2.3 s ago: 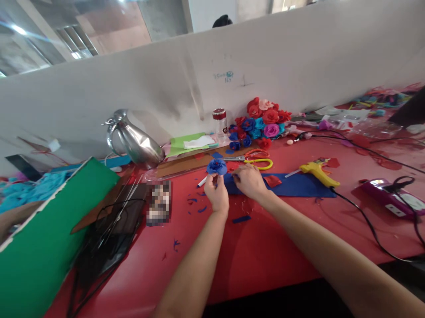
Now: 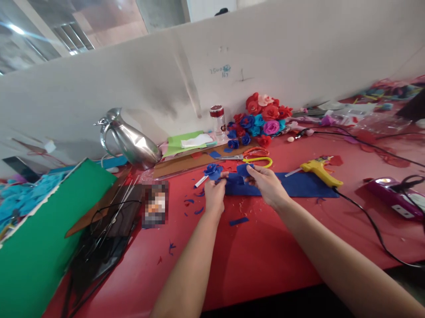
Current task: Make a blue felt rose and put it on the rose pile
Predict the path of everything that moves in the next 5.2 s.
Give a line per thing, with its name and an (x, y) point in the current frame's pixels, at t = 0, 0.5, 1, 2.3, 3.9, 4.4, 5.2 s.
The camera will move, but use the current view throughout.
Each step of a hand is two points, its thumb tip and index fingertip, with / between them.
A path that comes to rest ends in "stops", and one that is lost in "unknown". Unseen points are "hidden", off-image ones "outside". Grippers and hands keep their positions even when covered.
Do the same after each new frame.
blue felt rose: (213, 171) (219, 173) (217, 175) (212, 176) (256, 185) stops
yellow hot glue gun: (319, 171) (319, 171) (319, 171) (319, 171) (363, 165) (330, 222) (352, 218)
blue felt petal: (243, 170) (237, 177) (236, 178) (231, 179) (271, 223) (273, 222) (277, 220)
left hand: (228, 178)/(227, 174) (236, 177)/(234, 177) (233, 175)/(230, 176) (230, 174)/(229, 177) (265, 212)/(263, 208) (265, 211)/(263, 208) (261, 211)/(262, 210)
right hand: (244, 166)/(245, 173) (236, 173)/(238, 178) (231, 188)/(231, 171) (254, 162)/(255, 166) (338, 175)/(340, 179) (313, 233)/(314, 233) (331, 220)/(330, 235)

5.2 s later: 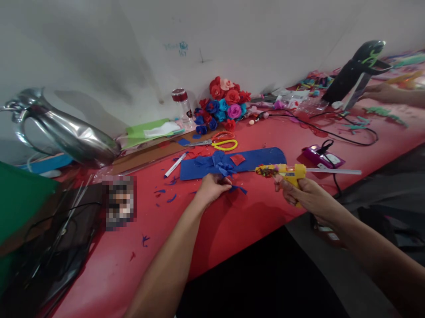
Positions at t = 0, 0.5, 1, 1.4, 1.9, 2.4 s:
blue felt rose: (223, 166) (229, 172) (189, 157) (232, 176) (236, 176) (221, 165)
yellow hot glue gun: (290, 174) (293, 175) (297, 175) (310, 173) (314, 171) (308, 173)
blue felt petal: (240, 189) (240, 188) (239, 191) (238, 193) (249, 196) (249, 196)
red felt petal: (232, 195) (235, 196) (218, 187) (204, 180) (187, 170) (187, 170)
left hand: (230, 187)/(230, 186) (229, 186)/(229, 184) (204, 163)/(204, 164) (229, 186)/(230, 183) (240, 189)/(240, 186) (217, 181)/(219, 178)
right hand: (278, 180)/(280, 193) (280, 178)/(278, 190) (285, 177)/(281, 189) (294, 173)/(289, 186) (298, 172)/(293, 183) (294, 174)/(289, 185)

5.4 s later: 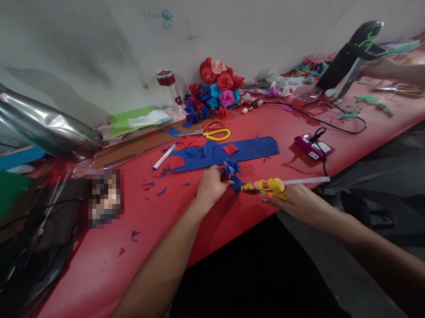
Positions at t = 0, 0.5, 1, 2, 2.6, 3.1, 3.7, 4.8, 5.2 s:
blue felt rose: (230, 167) (230, 167) (228, 166) (199, 148) (200, 148) (190, 149) (188, 146) stops
yellow hot glue gun: (270, 186) (274, 183) (283, 166) (252, 126) (254, 130) stops
blue felt petal: (236, 185) (237, 184) (237, 185) (236, 183) (232, 182) (205, 133) (210, 129) (208, 133) (207, 134)
left hand: (232, 183)/(229, 179) (231, 183)/(230, 179) (230, 180)/(229, 177) (202, 154)/(205, 165) (201, 154)/(205, 158) (193, 153)/(196, 153) (194, 154)/(196, 157) (199, 151)/(196, 156) (201, 150)/(200, 152)
right hand: (264, 196)/(254, 198) (268, 192)/(260, 193) (273, 171)/(268, 170) (251, 138)/(250, 136) (231, 172)/(231, 173) (205, 131)/(210, 137) (209, 127)/(213, 133) (207, 130)/(211, 135) (207, 131)/(211, 136)

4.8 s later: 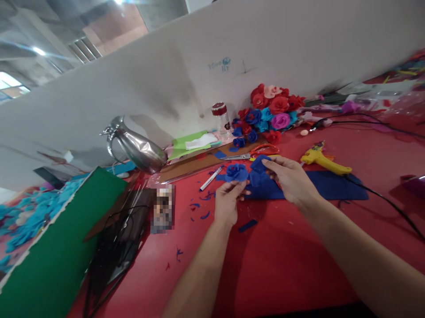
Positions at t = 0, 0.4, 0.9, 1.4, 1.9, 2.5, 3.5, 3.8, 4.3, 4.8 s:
blue felt rose: (236, 173) (235, 175) (234, 175) (231, 176) (232, 176) (241, 184) (238, 178) (237, 179) (234, 179) (237, 179)
blue felt petal: (260, 165) (259, 166) (258, 167) (254, 167) (253, 167) (254, 167) (252, 170) stops
right hand: (259, 161)/(263, 165) (258, 161)/(261, 165) (258, 162)/(262, 167) (256, 162)/(259, 168) (256, 162)/(257, 172) (256, 162)/(256, 172) (254, 166)/(252, 178) (251, 168)/(249, 181) (251, 167)/(248, 180) (249, 171)/(249, 186)

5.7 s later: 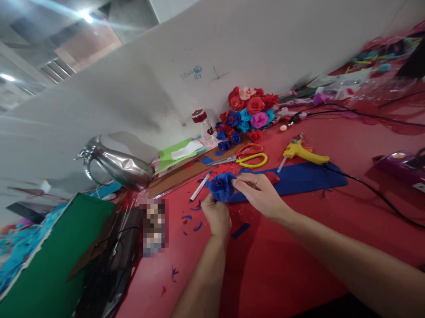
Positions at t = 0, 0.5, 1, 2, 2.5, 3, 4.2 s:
blue felt rose: (221, 186) (222, 188) (215, 180) (223, 179) (222, 179) (221, 179) (217, 177)
right hand: (232, 181)/(238, 195) (237, 189)/(235, 199) (233, 184)/(229, 185) (232, 185)/(234, 182) (234, 182)/(237, 183) (234, 185)/(228, 188) (238, 177)/(234, 171)

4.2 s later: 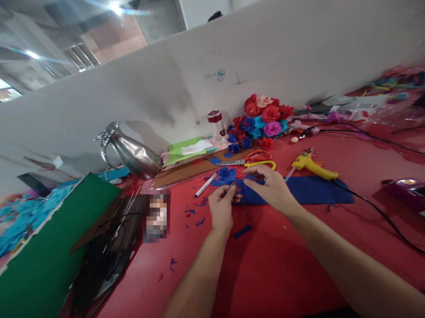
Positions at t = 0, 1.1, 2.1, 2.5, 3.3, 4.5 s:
blue felt rose: (226, 176) (238, 176) (235, 180) (235, 180) (233, 182) (236, 176)
right hand: (247, 179)/(244, 173) (234, 186)/(233, 184) (232, 188)/(233, 189) (233, 188)/(232, 187) (234, 191)/(232, 189) (234, 187)/(236, 188)

